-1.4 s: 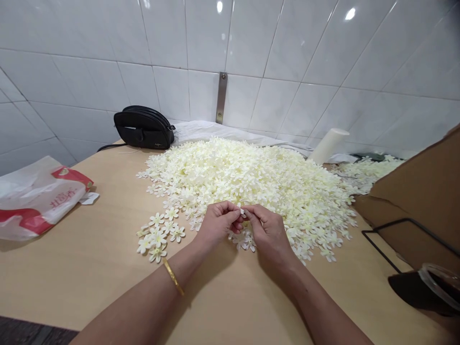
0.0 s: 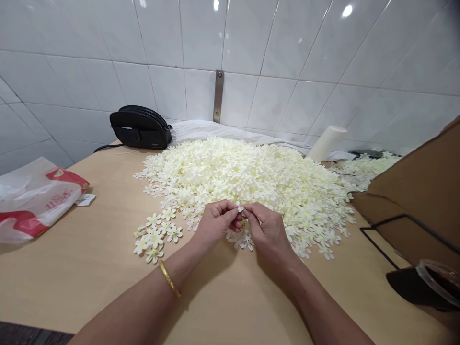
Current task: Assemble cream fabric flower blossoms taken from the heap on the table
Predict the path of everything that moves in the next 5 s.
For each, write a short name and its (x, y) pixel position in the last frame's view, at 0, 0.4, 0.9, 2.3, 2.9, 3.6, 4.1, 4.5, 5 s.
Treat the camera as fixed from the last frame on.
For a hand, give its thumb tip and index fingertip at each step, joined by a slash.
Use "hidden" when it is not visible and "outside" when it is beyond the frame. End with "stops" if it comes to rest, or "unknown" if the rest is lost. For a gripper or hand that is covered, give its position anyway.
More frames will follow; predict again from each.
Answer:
cream fabric flower blossom: (240, 209) (241, 210) (236, 208) (238, 209) (240, 209) (239, 209) (237, 209) (244, 206) (250, 189)
left hand: (243, 210)/(242, 216) (240, 213)/(239, 217) (237, 211)/(236, 216) (242, 212)/(241, 216) (242, 213)/(242, 218) (243, 210)/(240, 215) (239, 214)/(238, 217) (242, 212)/(246, 219) (250, 192)/(246, 202)
right hand: (248, 213)/(238, 216) (250, 208)/(243, 210) (274, 175)/(268, 174) (247, 214)/(236, 215) (248, 216)/(238, 221) (249, 216)/(236, 216) (259, 207)/(252, 208) (275, 197)/(270, 198) (285, 194)/(278, 195)

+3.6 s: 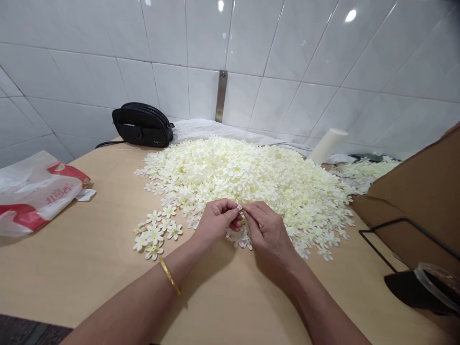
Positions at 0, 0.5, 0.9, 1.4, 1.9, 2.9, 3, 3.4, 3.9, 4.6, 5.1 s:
cream fabric flower blossom: (240, 208) (239, 208) (245, 205) (252, 189) (269, 194) (259, 189) (256, 197) (246, 205) (241, 208) (246, 209) (247, 211)
left hand: (245, 209)/(242, 214) (240, 213)/(239, 216) (244, 211)/(247, 218) (252, 191)/(247, 201) (261, 201)/(265, 208) (256, 189)/(250, 193) (252, 197)/(245, 200) (244, 206)/(241, 201) (239, 204)/(237, 202) (248, 211)/(243, 209) (254, 216)/(250, 209)
right hand: (250, 215)/(237, 215) (261, 206)/(254, 207) (277, 197)/(271, 198) (287, 194)/(280, 195) (286, 195)/(279, 196) (287, 195)/(280, 194) (285, 196)/(278, 195) (270, 199)/(264, 194) (255, 209)/(247, 207) (254, 206)/(251, 217) (255, 205)/(254, 219)

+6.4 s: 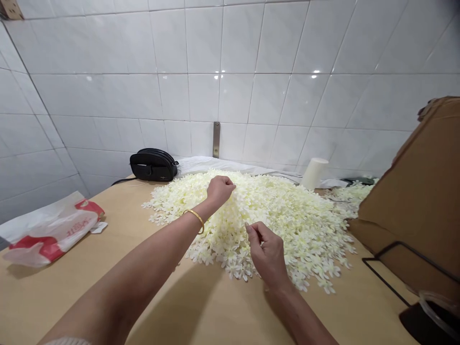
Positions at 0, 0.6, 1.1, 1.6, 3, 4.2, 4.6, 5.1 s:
cream fabric flower blossom: (246, 226) hidden hidden (191, 321) (223, 316) (224, 318) (219, 317) outside
left hand: (235, 186)/(233, 188) (170, 248)/(171, 256) (135, 332)/(144, 324) (133, 337)/(140, 328) outside outside (211, 342)/(224, 333) (225, 341)/(227, 344)
right hand: (249, 229)/(253, 243) (244, 234)/(247, 242) (180, 284)/(176, 275) outside/(191, 320) outside/(218, 328) outside/(218, 344) outside/(218, 331) outside/(238, 324)

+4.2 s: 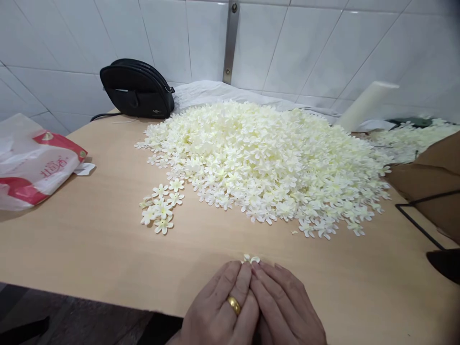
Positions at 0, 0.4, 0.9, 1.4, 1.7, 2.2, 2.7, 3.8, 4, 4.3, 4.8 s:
cream fabric flower blossom: (250, 260) (248, 262) (263, 290) (263, 309) (260, 301) (269, 326) (272, 326) (270, 298) (275, 268) (259, 201) (253, 191)
left hand: (243, 302)/(256, 285) (243, 289)/(258, 281) (257, 284)/(258, 286) (256, 307)/(259, 312) (260, 314)/(263, 301) (261, 337)/(274, 334) (268, 333)/(276, 334) (269, 307)/(269, 308) (284, 283)/(274, 280) (263, 209)/(258, 213) (249, 196)/(248, 202)
right hand: (262, 304)/(246, 282) (267, 304)/(247, 275) (288, 296)/(274, 270) (276, 309)/(262, 282) (278, 322)/(261, 289) (279, 317)/(256, 281) (291, 310)/(272, 283) (286, 314)/(275, 301) (285, 277)/(281, 272) (262, 207)/(263, 201) (256, 198)/(255, 204)

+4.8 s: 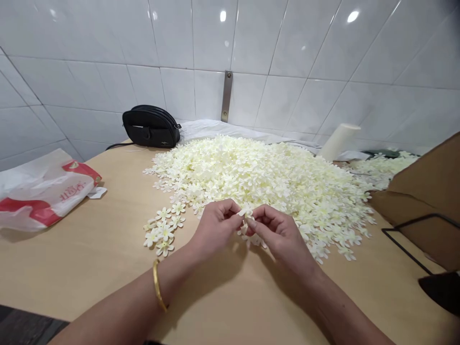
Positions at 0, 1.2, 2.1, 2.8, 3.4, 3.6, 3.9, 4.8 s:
cream fabric flower blossom: (246, 214) (236, 215) (239, 217) (240, 220) (242, 218) (243, 216) (241, 221) (231, 218)
left hand: (242, 218)/(242, 223) (236, 213)/(236, 217) (238, 215)/(243, 213) (236, 213)/(236, 203) (237, 212)/(241, 212) (239, 215)/(242, 211) (247, 227)/(244, 223) (239, 226)/(239, 221)
right hand: (248, 220)/(248, 226) (244, 224)/(236, 211) (243, 228)/(235, 208) (239, 226)/(233, 216) (245, 224)/(247, 234) (248, 219)/(257, 238) (246, 216)/(252, 242) (242, 227)/(237, 234)

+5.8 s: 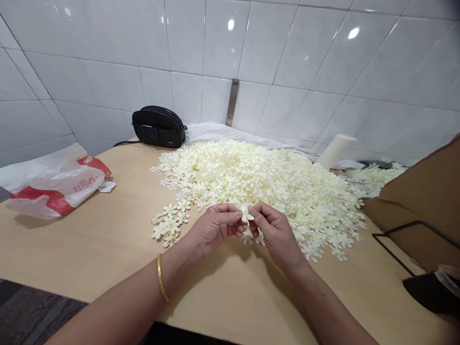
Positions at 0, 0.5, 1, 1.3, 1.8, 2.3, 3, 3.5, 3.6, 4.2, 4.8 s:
cream fabric flower blossom: (246, 215) (241, 214) (244, 220) (245, 216) (253, 183) (245, 192) (248, 195) (255, 202) (254, 201) (254, 205) (247, 209)
left hand: (243, 215)/(240, 219) (241, 210)/(242, 222) (244, 212)/(242, 221) (244, 212)/(241, 221) (255, 180)/(248, 188) (245, 186)/(238, 194) (248, 192)/(242, 200) (255, 200)/(251, 204) (254, 199)/(251, 204) (253, 202)/(249, 206) (248, 206)/(243, 208)
right hand: (253, 210)/(252, 223) (248, 218)/(241, 220) (253, 220)/(245, 226) (252, 218)/(245, 223) (259, 183)/(254, 189) (276, 176)/(277, 182) (265, 187)/(258, 187) (264, 201)/(256, 203) (263, 201)/(256, 203) (262, 204)/(251, 205) (257, 208)/(252, 215)

